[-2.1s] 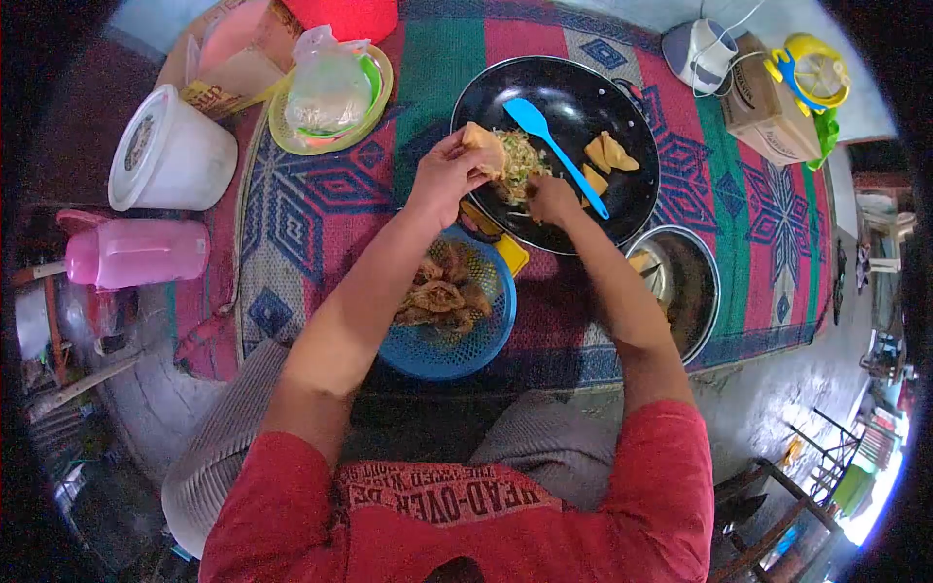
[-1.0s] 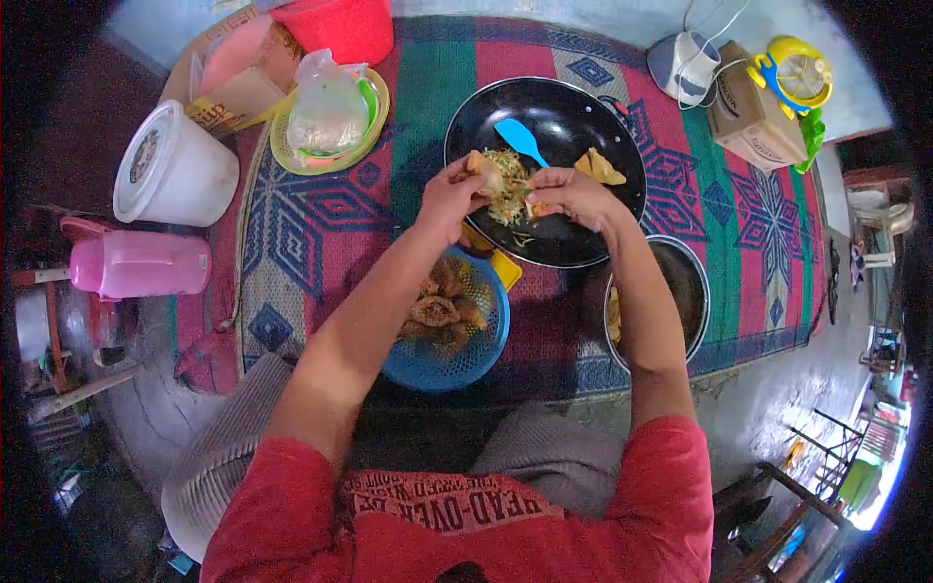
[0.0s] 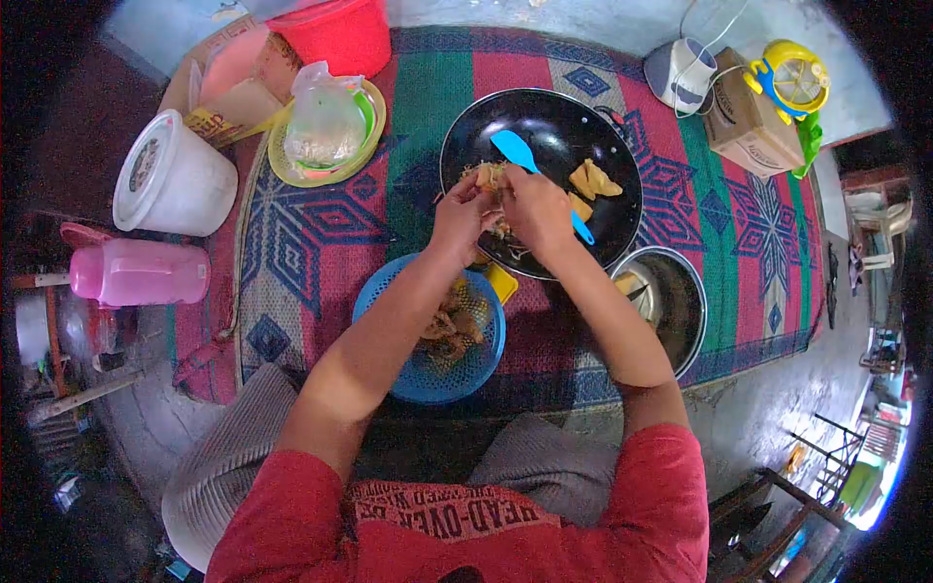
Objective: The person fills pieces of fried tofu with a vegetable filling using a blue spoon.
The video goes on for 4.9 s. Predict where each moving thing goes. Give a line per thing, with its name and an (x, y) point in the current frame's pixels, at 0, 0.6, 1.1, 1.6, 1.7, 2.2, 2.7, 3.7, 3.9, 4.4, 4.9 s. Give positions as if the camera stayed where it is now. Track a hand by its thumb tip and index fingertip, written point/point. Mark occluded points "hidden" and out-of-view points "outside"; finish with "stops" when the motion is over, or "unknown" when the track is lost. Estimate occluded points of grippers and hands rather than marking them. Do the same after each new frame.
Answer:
fried tofu piece: (490, 176) (487, 179) (486, 179) (484, 177) (484, 177) (466, 185) (476, 186) (488, 187) stops
left hand: (491, 188)/(487, 172) (484, 189)/(482, 171) (489, 196)/(483, 174) (488, 191)/(481, 171) (486, 191)/(480, 171) (465, 194)/(459, 172) (479, 198)/(472, 178) (485, 198)/(481, 175) stops
right hand: (513, 193)/(515, 181) (513, 192)/(512, 176) (504, 189)/(503, 181) (500, 185)/(502, 179) (504, 184)/(505, 179) (507, 228)/(510, 220) (514, 193)/(511, 189) (500, 206)/(504, 188) (498, 204)/(503, 186) (500, 194)/(498, 184) (496, 206)/(496, 177)

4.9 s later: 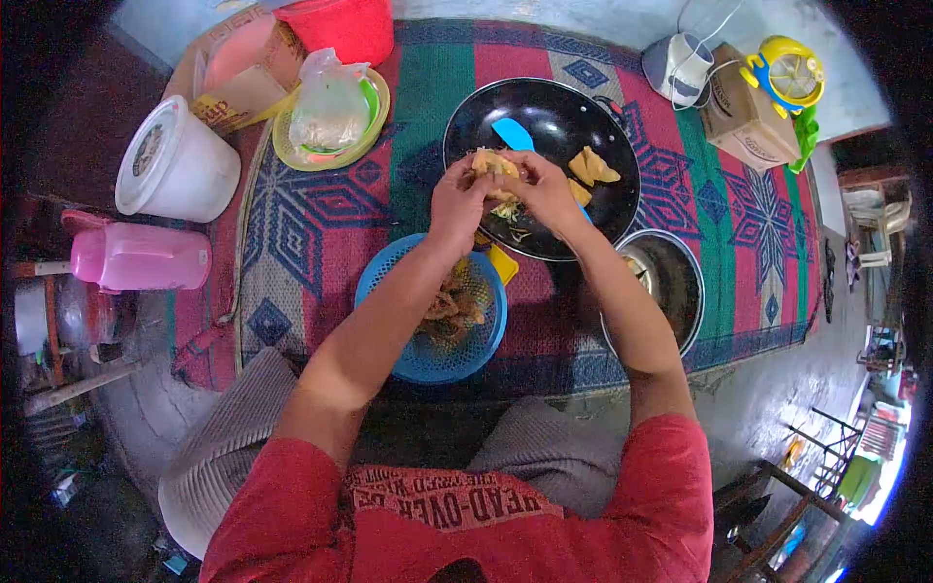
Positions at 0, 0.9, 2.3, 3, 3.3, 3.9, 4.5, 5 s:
fried tofu piece: (496, 166) (467, 288) hidden hidden hidden hidden hidden hidden
fried tofu piece: (579, 191) (579, 191) (508, 192) (477, 189) stops
left hand: (493, 176)/(486, 157) (465, 290)/(476, 271) (503, 195)/(498, 177) (468, 185)/(467, 170) stops
right hand: (499, 184)/(499, 158) (595, 169)/(598, 163) (518, 196)/(515, 180) (532, 193)/(534, 186) (530, 201)/(534, 193) (524, 218)/(524, 207) (527, 222)/(522, 212) (515, 240)/(506, 231)

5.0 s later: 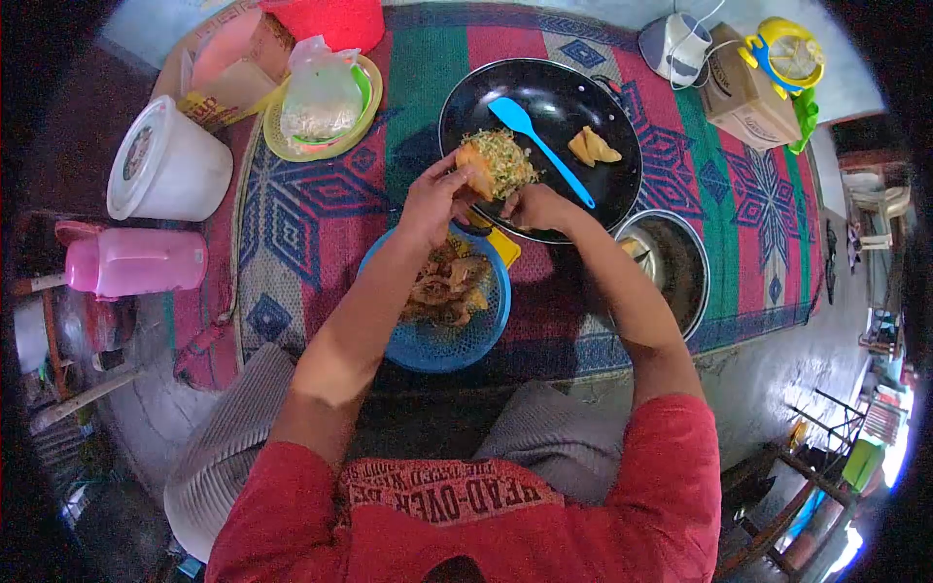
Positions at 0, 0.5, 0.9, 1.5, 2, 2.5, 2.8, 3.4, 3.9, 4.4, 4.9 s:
fried tofu piece: (475, 171) (480, 163) (494, 166) (496, 161) (500, 162) (514, 161) (518, 158) (507, 165) (477, 171) (494, 166) (496, 158)
shredded vegetable filling: (504, 163) (506, 163) (508, 140) (508, 140) (508, 140) (508, 140) (508, 140) (508, 140) (508, 140) (505, 157) (488, 141)
left hand: (468, 169)/(466, 154) (474, 162)/(472, 149) (489, 166)/(485, 153) (494, 162)/(488, 148) (493, 162)/(488, 149) (503, 163)/(501, 148) (505, 158)/(506, 145) (502, 162)/(497, 147) (472, 171)/(465, 158) (489, 162)/(480, 150) (490, 163)/(489, 150)
right hand: (516, 223)/(506, 214) (533, 173)/(515, 159) (522, 169)/(503, 152) (512, 172)/(509, 164) (513, 170)/(516, 166) (524, 168)/(528, 155) (521, 168)/(529, 155) (536, 158)/(531, 153) (509, 192)/(517, 188) (514, 165)/(514, 158) (521, 159)/(513, 150)

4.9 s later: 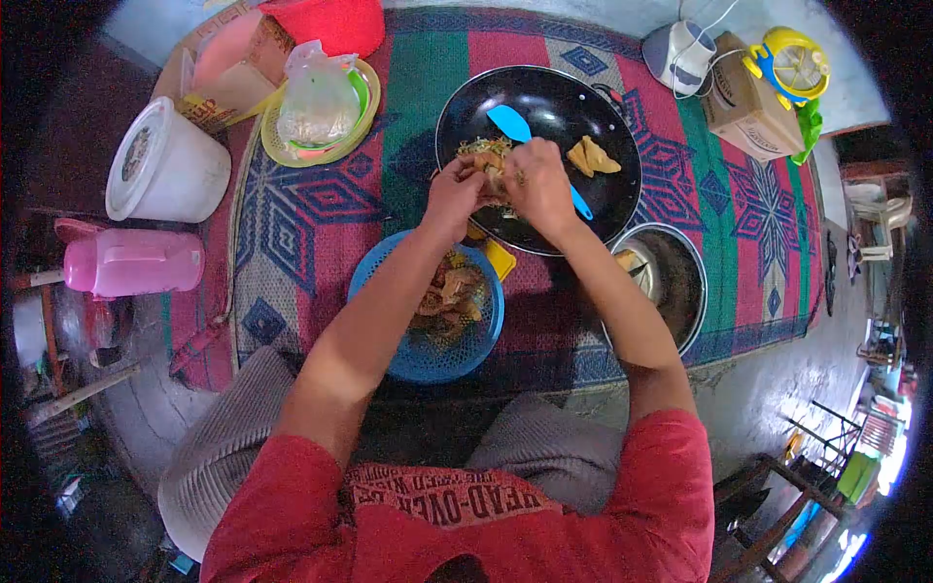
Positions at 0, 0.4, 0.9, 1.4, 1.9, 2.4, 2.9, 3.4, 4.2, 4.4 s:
fried tofu piece: (490, 171) (488, 173) (502, 170) (495, 176) (479, 162) (447, 310) (426, 333) (417, 342) stops
fried tofu piece: (601, 157) (601, 157) (601, 157) (601, 157) (601, 157) (601, 157) (597, 161) (500, 155) (479, 179) (474, 181)
left hand: (486, 174)/(485, 161) (485, 175)/(483, 157) (495, 177)/(491, 157) (488, 169)/(478, 154) (479, 159)/(468, 148) (446, 325)/(459, 311) (432, 345)/(437, 335) (498, 171)/(490, 151) (469, 179)/(468, 161) (462, 180)/(460, 162)
right hand: (517, 171)/(509, 162) (507, 170)/(506, 167) (508, 181)/(508, 164) (513, 179)/(517, 165) (497, 188)/(496, 180) (612, 156)/(614, 152) (599, 165)/(613, 156) (501, 186)/(518, 163) (531, 175)/(530, 164) (520, 186)/(526, 172)

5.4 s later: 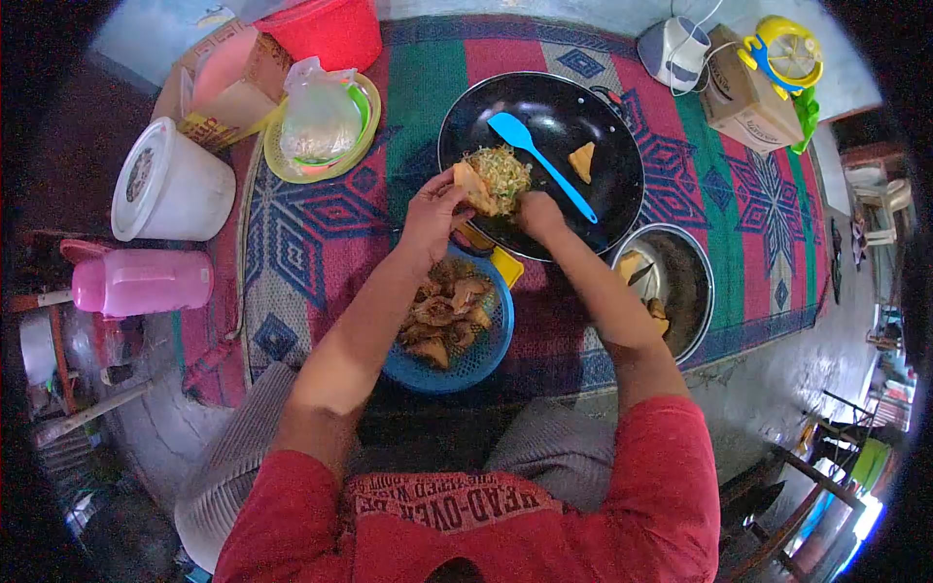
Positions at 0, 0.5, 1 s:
shredded vegetable filling: (503, 176) (509, 200) (503, 182)
left hand: (465, 189)/(460, 173) (470, 188)/(464, 169) (488, 186)/(484, 170)
right hand: (519, 214)/(523, 209) (519, 221)/(513, 215) (503, 195)/(505, 179)

